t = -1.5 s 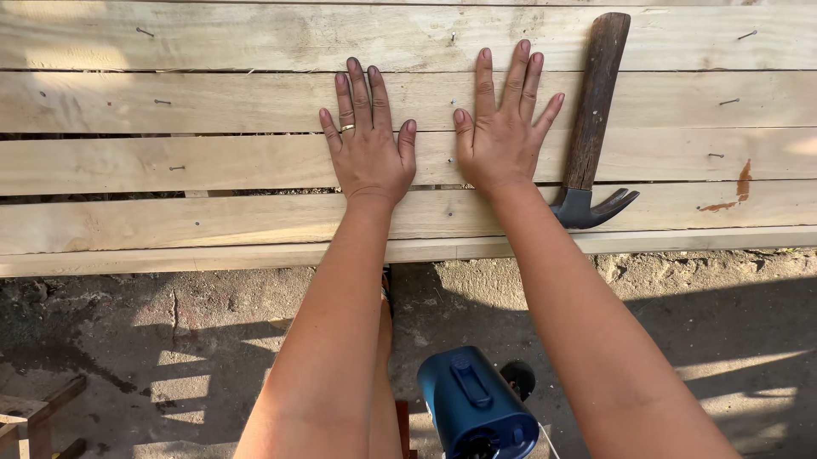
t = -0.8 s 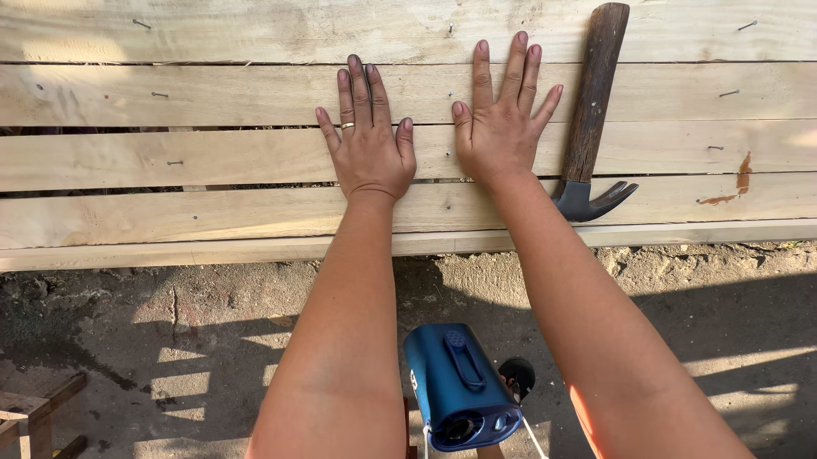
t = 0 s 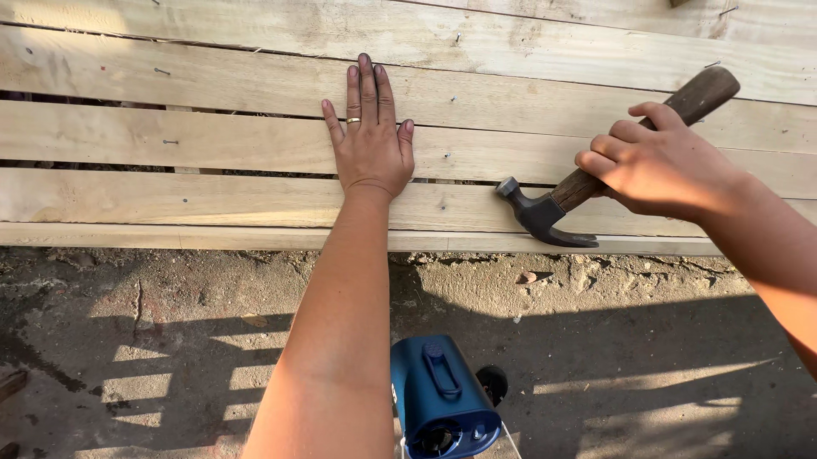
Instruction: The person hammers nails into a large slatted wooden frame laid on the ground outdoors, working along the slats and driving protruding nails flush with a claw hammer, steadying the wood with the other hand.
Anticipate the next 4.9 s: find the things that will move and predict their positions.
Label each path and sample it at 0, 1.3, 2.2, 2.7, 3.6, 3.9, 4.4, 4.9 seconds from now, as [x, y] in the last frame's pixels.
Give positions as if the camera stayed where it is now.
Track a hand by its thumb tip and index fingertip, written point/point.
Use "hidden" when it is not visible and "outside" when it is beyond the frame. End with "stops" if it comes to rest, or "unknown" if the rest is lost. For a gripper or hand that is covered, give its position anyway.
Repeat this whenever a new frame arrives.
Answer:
claw hammer with wooden handle: [606, 166] [449, 252] [462, 240] [463, 240] [471, 234] [525, 226] [478, 227] [472, 205]
pale wooden slat: [446, 154] [397, 191] [411, 178] [412, 177] [421, 163] stops
left hand: [406, 121]/[376, 64] [343, 165]/[317, 118] [359, 148]/[334, 99] [359, 141]/[336, 92] [370, 140]/[345, 88] [370, 135]/[344, 83] [364, 128]/[336, 75] [367, 123]/[339, 68]
right hand: [608, 183]/[581, 160] [425, 273]/[419, 278] [440, 252]/[434, 268] [441, 254]/[437, 269] [451, 245]/[447, 264] [466, 287]/[463, 266] [437, 261]/[450, 232] [445, 228]/[448, 246]

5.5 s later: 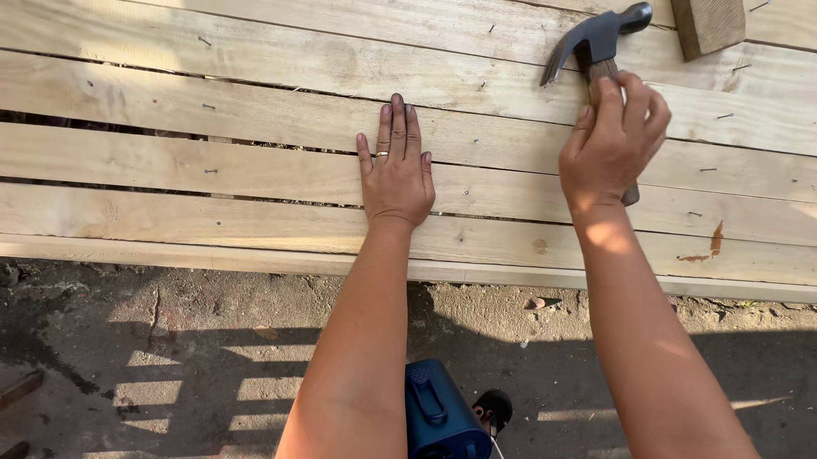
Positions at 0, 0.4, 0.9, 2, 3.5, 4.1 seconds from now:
pale wooden slat: [475, 140] [475, 140] [475, 140] [462, 136] [453, 159] [449, 170]
pale wooden slat: [483, 87] [483, 87] [472, 92] [469, 75] [459, 77] [459, 77]
left hand: [425, 151]/[410, 105] [427, 144]/[410, 98] [457, 72]/[448, 18] [441, 70]/[430, 21] [422, 141]/[399, 96] [416, 142]/[401, 101]
right hand: [571, 115]/[581, 93] [508, 72]/[518, 21] [510, 73]/[516, 26] unknown

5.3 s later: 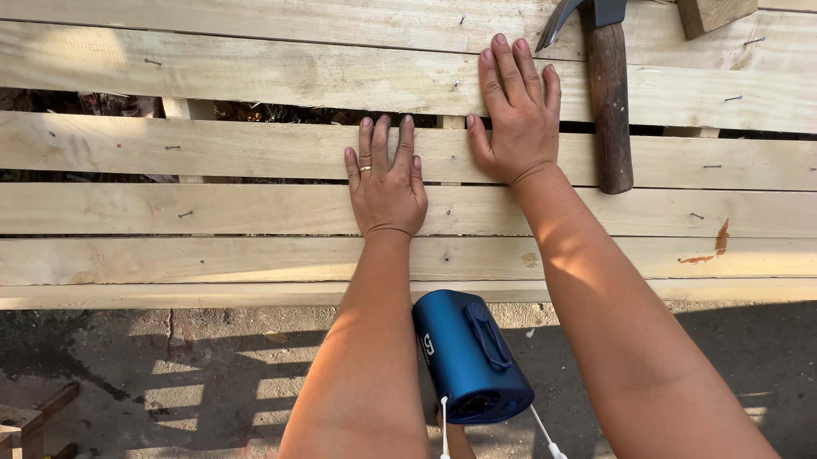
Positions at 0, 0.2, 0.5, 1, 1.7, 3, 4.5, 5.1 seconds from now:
claw hammer with wooden handle: [609, 79] [609, 79] [606, 72] [582, 177] [601, 219] [553, 145] outside outside
left hand: [414, 159]/[410, 118] [414, 160]/[409, 121] [413, 158]/[410, 117] [412, 159]/[409, 120] [414, 158]/[409, 118] [414, 158]/[399, 106] [432, 103]/[412, 51] [436, 105]/[415, 45]
right hand: [464, 108]/[477, 29] [461, 111]/[474, 33] [575, 115]/[630, 70] [537, 240]/[534, 233] [511, 265]/[523, 258] [545, 188]/[567, 198] [468, 68]/[504, 9] [474, 74]/[500, 14]

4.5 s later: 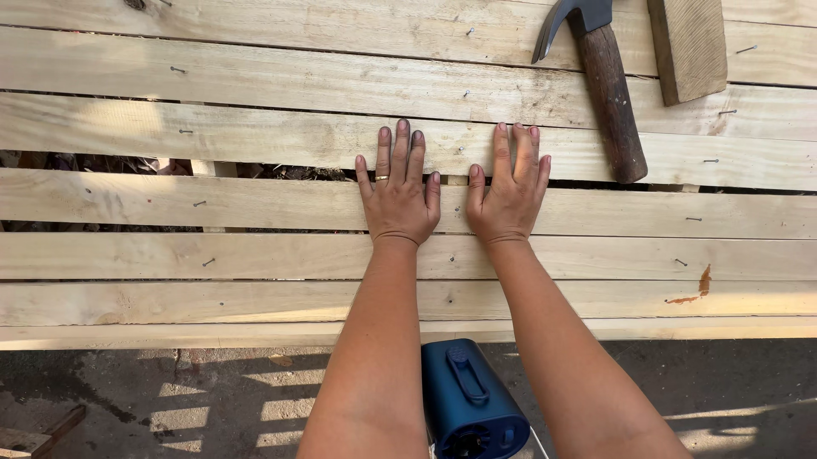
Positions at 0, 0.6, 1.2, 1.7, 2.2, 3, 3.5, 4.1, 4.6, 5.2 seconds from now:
claw hammer with wooden handle: [605, 74] [605, 74] [605, 74] [601, 63] [543, 189] [508, 177] [512, 202] [621, 20] outside outside
left hand: [437, 169]/[420, 125] [440, 170]/[422, 120] [439, 169]/[423, 121] [440, 175]/[425, 127] [441, 171]/[437, 128] [428, 168]/[415, 120] [429, 167]/[413, 118] [427, 167]/[412, 119] [431, 116]/[410, 60] [435, 105]/[417, 56]
right hand: [470, 151]/[500, 103] [474, 153]/[497, 106] [473, 153]/[495, 106] [584, 101]/[629, 75] [534, 239]/[534, 245] [507, 229]/[520, 239] [507, 235]/[523, 247] [563, 58]/[587, 13] [481, 97]/[524, 32] [477, 94]/[519, 29]

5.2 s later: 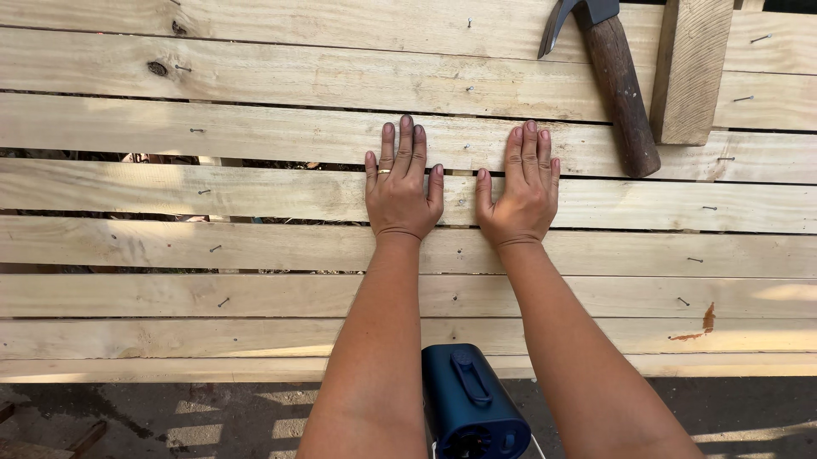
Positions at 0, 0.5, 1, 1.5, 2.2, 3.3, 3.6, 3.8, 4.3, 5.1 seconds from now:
claw hammer with wooden handle: [615, 70] [615, 70] [615, 70] [615, 70] [560, 194] [505, 187] [544, 153] [593, 53] outside outside
left hand: [439, 162]/[422, 118] [448, 164]/[432, 105] [448, 161]/[430, 105] [445, 160]/[434, 108] [440, 162]/[429, 108] [434, 156]/[421, 104] [431, 159]/[421, 107] [428, 158]/[418, 108] [429, 161]/[418, 112] [433, 71]/[425, 31]
right hand: [478, 157]/[517, 100] [477, 156]/[514, 97] [478, 159]/[514, 101] [559, 95]/[602, 46] [552, 202]/[536, 212] [501, 216]/[524, 211] [529, 179]/[548, 195] [575, 86]/[609, 87] [500, 86]/[529, 30] [484, 85]/[521, 26]

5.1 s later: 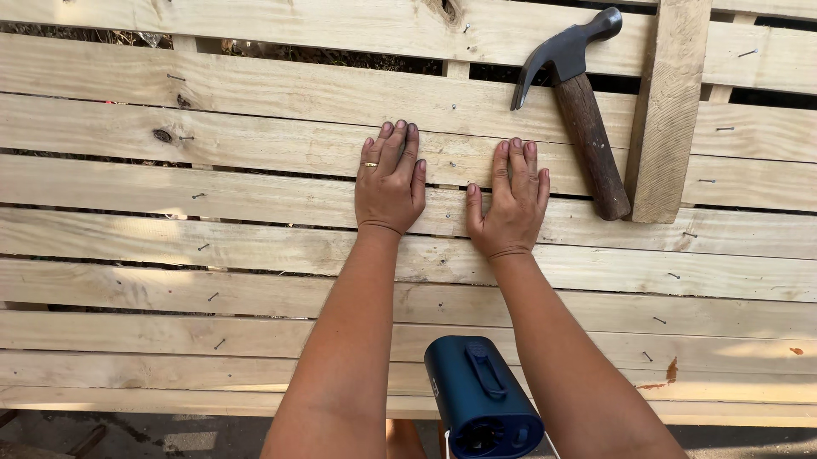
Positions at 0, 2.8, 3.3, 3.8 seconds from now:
claw hammer with wooden handle: [582, 115] [582, 115] [580, 103] [499, 198]
right hand: [468, 172]/[503, 124] [465, 56]/[439, 9] [564, 133]/[590, 135] [489, 237]/[497, 243]

